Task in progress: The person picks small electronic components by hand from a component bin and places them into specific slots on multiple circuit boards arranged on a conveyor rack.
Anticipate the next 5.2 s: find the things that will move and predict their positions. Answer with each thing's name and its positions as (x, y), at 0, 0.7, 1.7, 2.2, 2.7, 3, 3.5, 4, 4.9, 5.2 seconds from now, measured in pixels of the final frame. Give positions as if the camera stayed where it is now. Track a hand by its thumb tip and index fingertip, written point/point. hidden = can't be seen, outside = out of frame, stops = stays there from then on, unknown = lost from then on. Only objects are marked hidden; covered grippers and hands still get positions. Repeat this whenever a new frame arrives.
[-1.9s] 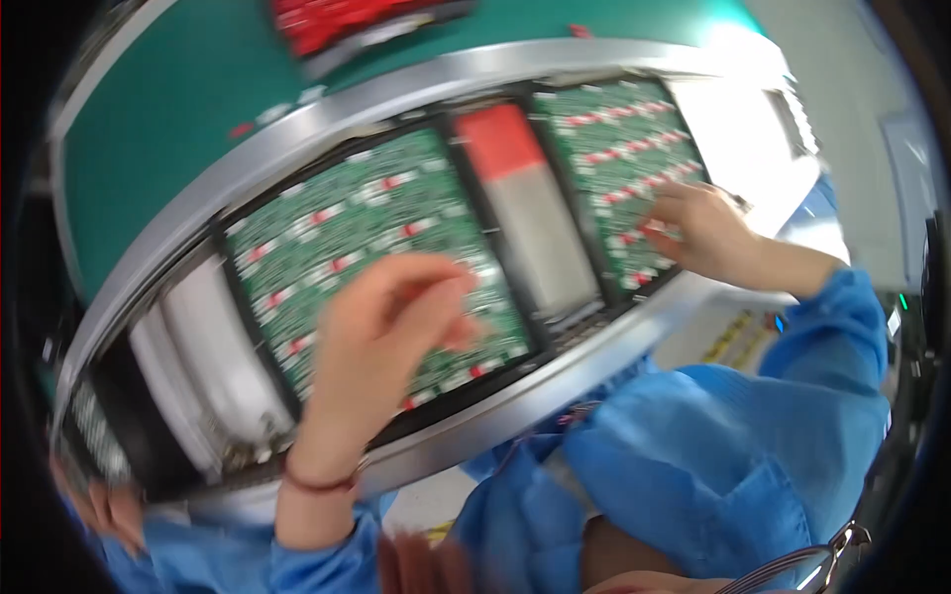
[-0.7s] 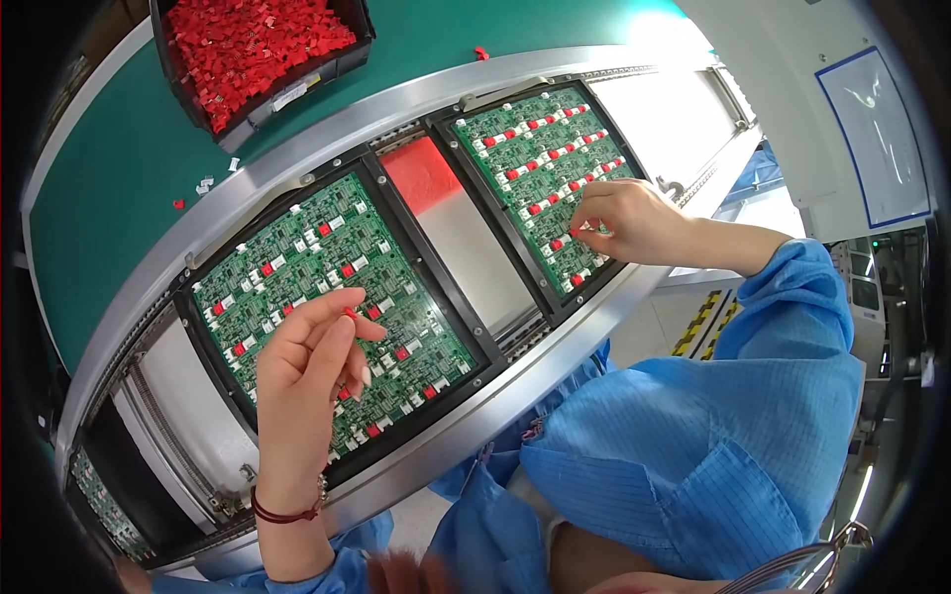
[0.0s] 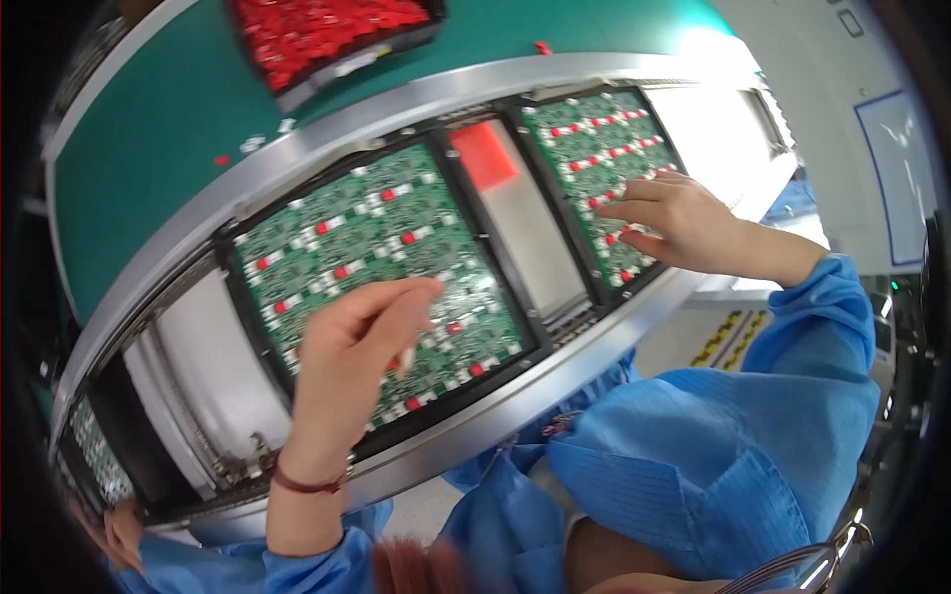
left hand: (415, 296)/(435, 288) (415, 246)/(458, 288) (381, 299)/(402, 286) (366, 303)/(379, 278) (366, 305)/(383, 285) (344, 294)/(362, 274) (342, 256)/(362, 244) (254, 193)/(272, 193) (260, 183)/(263, 184) (236, 194)/(246, 183)
right hand: (628, 241)/(605, 219) (445, 261)/(442, 248) (650, 261)/(649, 253) (649, 268)/(648, 263) (650, 270)/(648, 262) (653, 256)/(640, 239) (550, 287)/(592, 276) (419, 81)/(407, 69) (357, 1)/outside outside

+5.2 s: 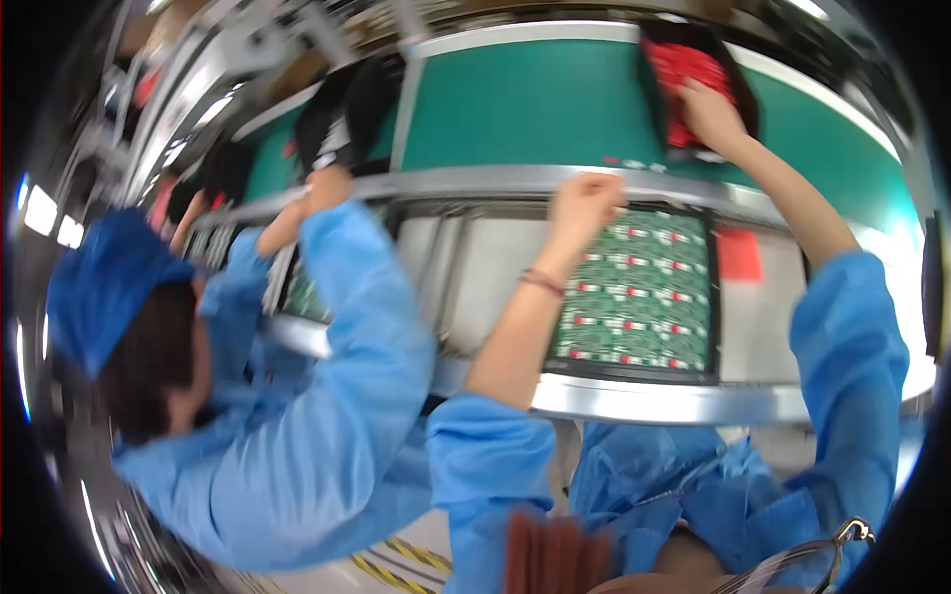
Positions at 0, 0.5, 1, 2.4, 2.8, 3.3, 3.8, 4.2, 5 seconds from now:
pinch of small red components: hidden hidden (688, 127) (708, 226) (708, 232) (715, 249) (723, 269) (730, 286) (725, 298)
left hand: (618, 183)/(618, 182) (591, 194)/(585, 192) (594, 223)/(593, 215) (591, 184)/(597, 180) (591, 174)/(590, 177) (591, 181)/(590, 176) (574, 193)/(575, 184) (624, 216)/(625, 208) (559, 196)/(561, 185)
right hand: (690, 107)/(680, 94) (687, 101)/(686, 95) (695, 114)/(681, 120) (695, 235)/(696, 230) (697, 238)/(698, 236) (696, 248)/(695, 241) (742, 261)/(735, 243) (723, 290)/(722, 278) (724, 306)/(718, 285)

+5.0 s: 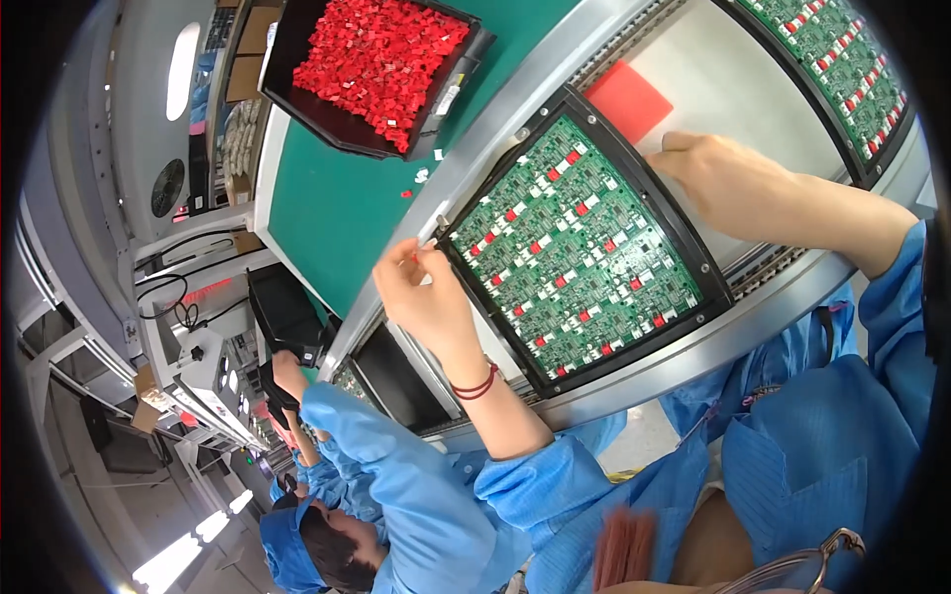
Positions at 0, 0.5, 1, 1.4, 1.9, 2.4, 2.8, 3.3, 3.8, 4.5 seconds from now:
black tray of green circuit boards: (572, 248) (588, 234) stops
left hand: (426, 256)/(417, 246) (482, 205)/(475, 189) (511, 212)/(493, 178) (514, 210)/(494, 178) (519, 213)/(497, 177) (518, 210)/(504, 177) (427, 225)/(380, 214) (443, 16)/(391, 18) (412, 31)/(394, 34) (371, 35)/(379, 28)
right hand: (683, 175)/(656, 151) (687, 171)/(646, 150) (694, 167)/(684, 172) (689, 176)/(679, 178) (693, 186)/(683, 188) (686, 189)/(676, 189) (683, 186)/(664, 183) (682, 183)/(657, 197) (674, 180)/(662, 194) (659, 156)/(649, 162)

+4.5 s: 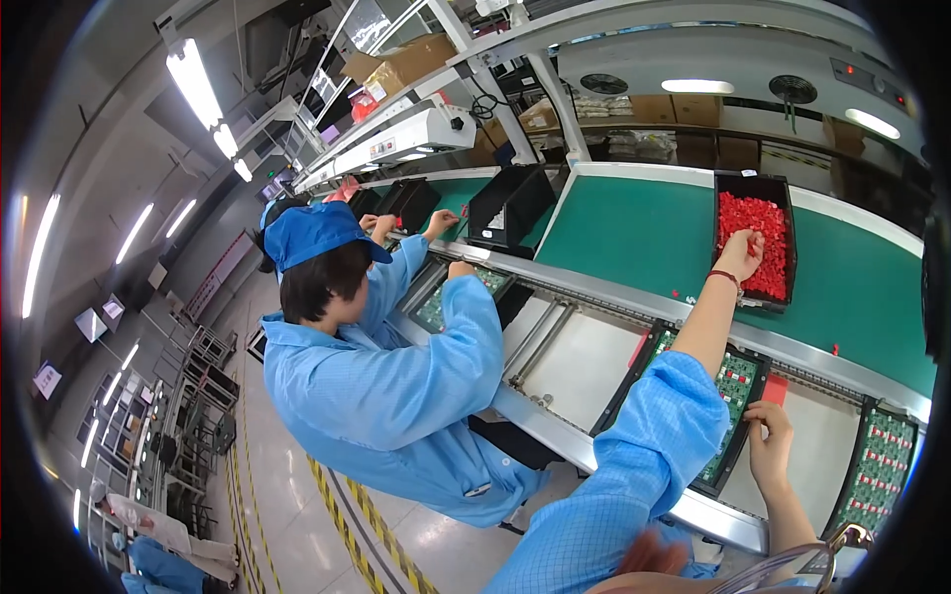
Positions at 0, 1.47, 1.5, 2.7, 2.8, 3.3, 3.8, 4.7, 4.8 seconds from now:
pinch of small red components: hidden (768, 396) (771, 397) (746, 402) (746, 401) (751, 405) stops
second handful of small red components: (752, 245) (651, 320) (655, 321) (664, 344) (666, 348) (654, 363) (663, 371) (655, 361) (654, 360)
left hand: (744, 226)/(751, 230) (661, 298)/(665, 307) (664, 298)/(668, 309) (680, 349)/(683, 349) (679, 356)/(682, 354) (672, 375)/(673, 369) (673, 381)/(676, 375) stops
right hand: (755, 420)/(751, 416) (763, 406)/(769, 388) (765, 405)/(771, 387) (748, 407)/(750, 399) (748, 406)/(749, 399) (748, 406)/(747, 403) stops

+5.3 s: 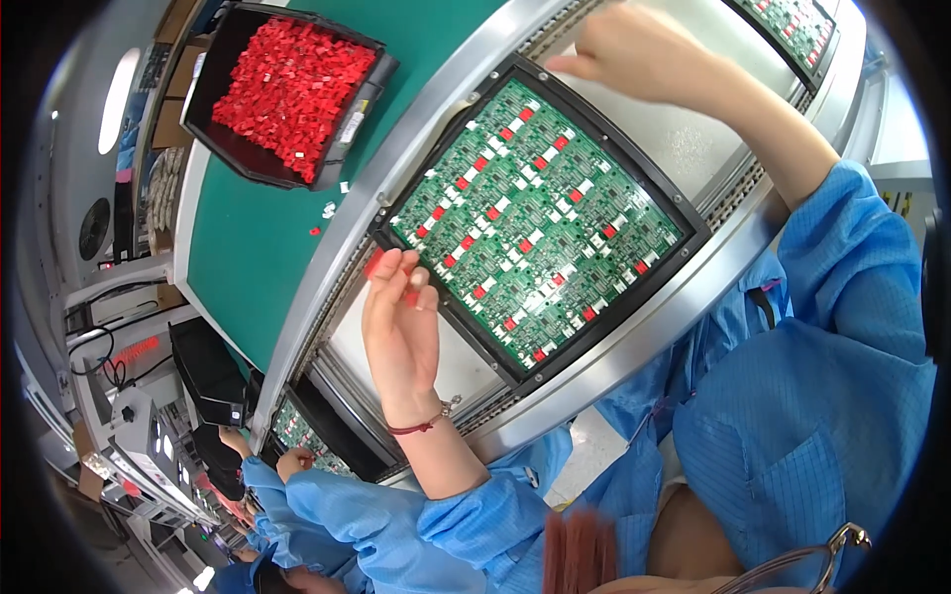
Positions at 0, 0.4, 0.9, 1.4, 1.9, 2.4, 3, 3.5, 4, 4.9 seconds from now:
black tray of green circuit boards: (538, 226) (534, 232) (501, 263) stops
second handful of small red components: (409, 294) (439, 267) (541, 295) (416, 245) (419, 244) (412, 274) (423, 284) (426, 270) (447, 269) (453, 266)
small red component: hidden hidden (531, 285) (527, 225) (539, 202) (534, 226) (549, 220) (562, 216) stops
left hand: (395, 273)/(395, 250) (434, 270)/(447, 242) (528, 283)/(559, 294) (427, 268)/(436, 244) (408, 252)/(413, 230) (394, 246)/(401, 231) (399, 245)/(418, 230) (448, 253)/(441, 243) (470, 246)/(461, 238) (470, 253)/(460, 248)
right hand: (556, 68)/(611, 69) (546, 127)/(593, 123) (553, 285)/(510, 289) (552, 231)/(536, 224) (547, 222)/(533, 210) (546, 230)/(536, 221) (572, 241)/(569, 227) (618, 292)/(617, 277) (610, 301)/(597, 287) (607, 257)/(581, 243)

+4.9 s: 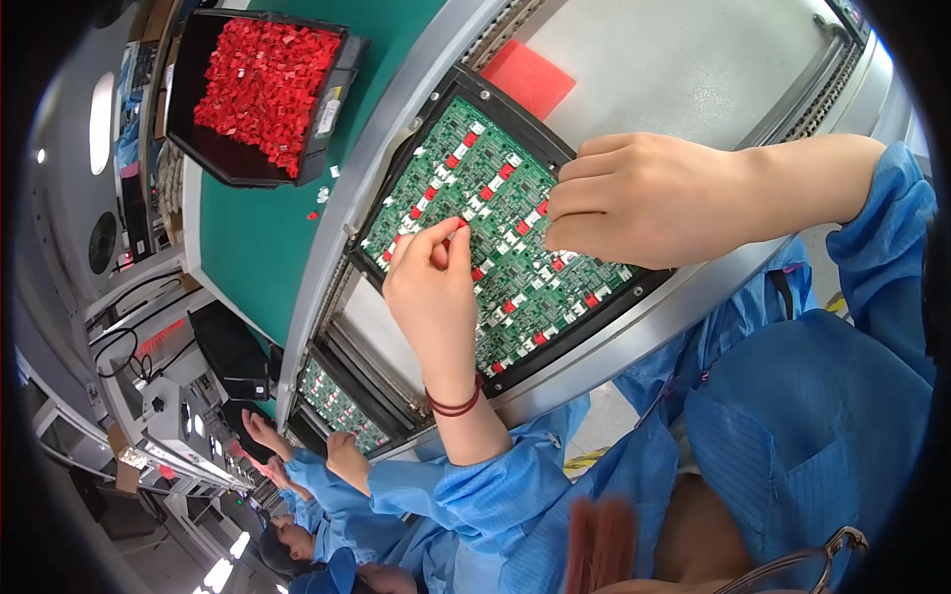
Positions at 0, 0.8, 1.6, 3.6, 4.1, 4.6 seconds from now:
second handful of small red components: (444, 249) (435, 259) (417, 267) hidden hidden hidden
right hand: (594, 248)/(565, 235) (603, 250)/(587, 242) (603, 266)/(600, 259) unknown

